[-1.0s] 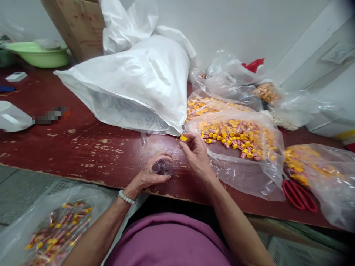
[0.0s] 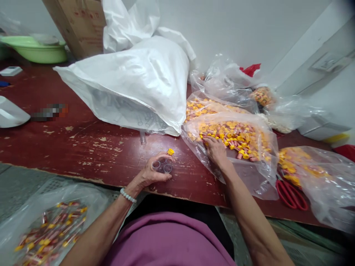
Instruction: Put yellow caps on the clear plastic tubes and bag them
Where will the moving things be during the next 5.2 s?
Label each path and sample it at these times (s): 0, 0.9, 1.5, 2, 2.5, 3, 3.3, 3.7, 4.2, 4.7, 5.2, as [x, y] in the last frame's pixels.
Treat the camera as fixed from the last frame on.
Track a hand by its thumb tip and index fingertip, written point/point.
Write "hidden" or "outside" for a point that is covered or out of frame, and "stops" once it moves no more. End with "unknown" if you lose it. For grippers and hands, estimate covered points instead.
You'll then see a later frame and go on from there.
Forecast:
yellow cap with pink stem: hidden hidden hidden [178, 159] [165, 166] [168, 166] stops
yellow cap with pink stem: hidden hidden hidden hidden hidden hidden [197, 136] [166, 159] stops
right hand: [206, 143]/[201, 140] [176, 165]/[169, 161] [202, 140]/[199, 139] [175, 163]/[174, 154] [167, 179]/[163, 169] [199, 139]/[197, 135] [194, 140]/[195, 134] [173, 158]/[170, 152] [201, 140]/[198, 136] [215, 141]/[215, 136] [162, 169]/[158, 163]

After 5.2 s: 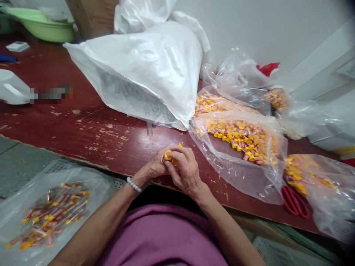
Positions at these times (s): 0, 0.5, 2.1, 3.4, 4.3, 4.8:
bunch of clear plastic tubes: [171, 157] [171, 158] [150, 188] [32, 228] hidden hidden
left hand: [178, 165]/[178, 156] [178, 166]/[179, 156] [158, 198]/[162, 186] [41, 199]/[30, 195] [145, 129]/[150, 128] [159, 119]/[157, 118]
right hand: [170, 162]/[167, 156] [164, 174]/[165, 160] [147, 204]/[145, 177] [165, 162]/[161, 158] [171, 125]/[167, 118] [173, 123]/[173, 122]

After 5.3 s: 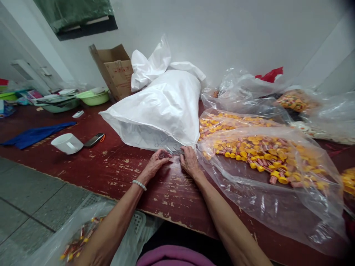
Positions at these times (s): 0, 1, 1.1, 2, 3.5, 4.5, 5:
bunch of clear plastic tubes: [166, 155] [153, 160] [152, 161] [156, 163] [150, 157] [165, 161] [173, 163]
left hand: [170, 159]/[169, 154] [150, 160]/[149, 155] [152, 160]/[151, 155] [164, 167]/[159, 157] [157, 159]/[151, 153] unknown
right hand: [182, 156]/[180, 150] [162, 158]/[161, 153] [159, 159]/[159, 154] [167, 171]/[161, 161] [162, 150]/[161, 145] [273, 166]/[280, 162] [235, 162]/[238, 155]

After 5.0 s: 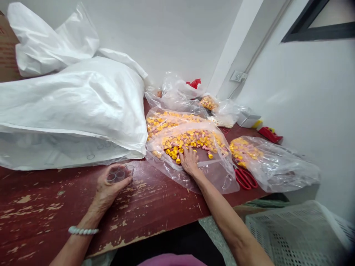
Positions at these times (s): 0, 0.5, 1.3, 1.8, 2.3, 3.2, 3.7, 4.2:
bunch of clear plastic tubes: [119, 174] [121, 175] [124, 178] [122, 178] [122, 175] [125, 177] stops
yellow cap with pink stem: hidden hidden hidden hidden hidden [135, 162] [129, 171] [132, 171]
left hand: [132, 177]/[124, 168] [135, 179]/[128, 169] [137, 185]/[132, 173] [134, 184]/[128, 173] [134, 182]/[127, 171] [139, 185]/[133, 173] [138, 184]/[133, 173] [139, 186]/[132, 176]
right hand: [181, 153]/[183, 147] [187, 149]/[184, 145] [141, 172]/[137, 164] [134, 193]/[132, 172] [170, 157]/[171, 152] [134, 165]/[133, 160] [128, 180]/[128, 173] [182, 160]/[179, 159]

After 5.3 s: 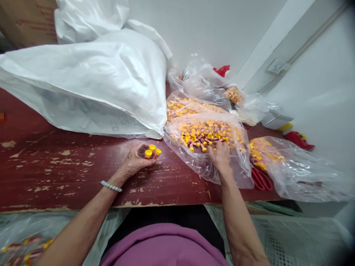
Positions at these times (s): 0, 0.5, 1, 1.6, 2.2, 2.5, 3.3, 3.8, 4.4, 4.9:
bunch of clear plastic tubes: [147, 152] [148, 153] [146, 151] [148, 153] [146, 153] [146, 153] [123, 180] outside outside hidden
yellow cap with pink stem: hidden [177, 137] [145, 147] [146, 147] hidden hidden hidden hidden hidden hidden
yellow cap with pink stem: hidden hidden hidden [192, 147] [141, 151] [143, 153] hidden hidden hidden hidden
right hand: [208, 145]/[210, 143] [178, 139]/[179, 137] [143, 153]/[143, 149] [191, 145]/[191, 143] [149, 148]/[143, 140] [151, 158]/[140, 152] [126, 197]/[119, 171] [141, 173]/[138, 165] [142, 172]/[138, 168] [148, 169]/[141, 167]

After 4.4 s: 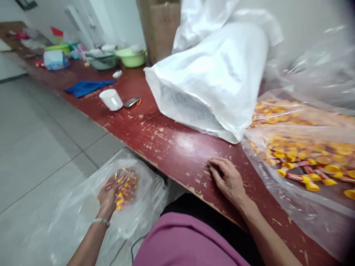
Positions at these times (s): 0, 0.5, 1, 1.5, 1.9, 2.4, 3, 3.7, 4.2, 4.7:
bunch of clear plastic tubes: hidden hidden hidden [218, 143] [222, 150] [204, 148] [202, 148] [206, 148] [210, 148] [210, 147]
clear plastic tube: hidden hidden hidden hidden [230, 154] [237, 157] [238, 160] [241, 161] [243, 162] [238, 159]
left hand: [124, 181]/[120, 179] [188, 120]/[199, 113] unknown
right hand: [213, 167]/[210, 162] [219, 167]/[214, 162] [221, 166]/[216, 161] [226, 163]/[222, 157] [231, 160]/[233, 149] [239, 165]/[238, 153] [235, 162]/[237, 152] [239, 163]/[243, 148] [238, 162]/[244, 151] [230, 161]/[238, 151]

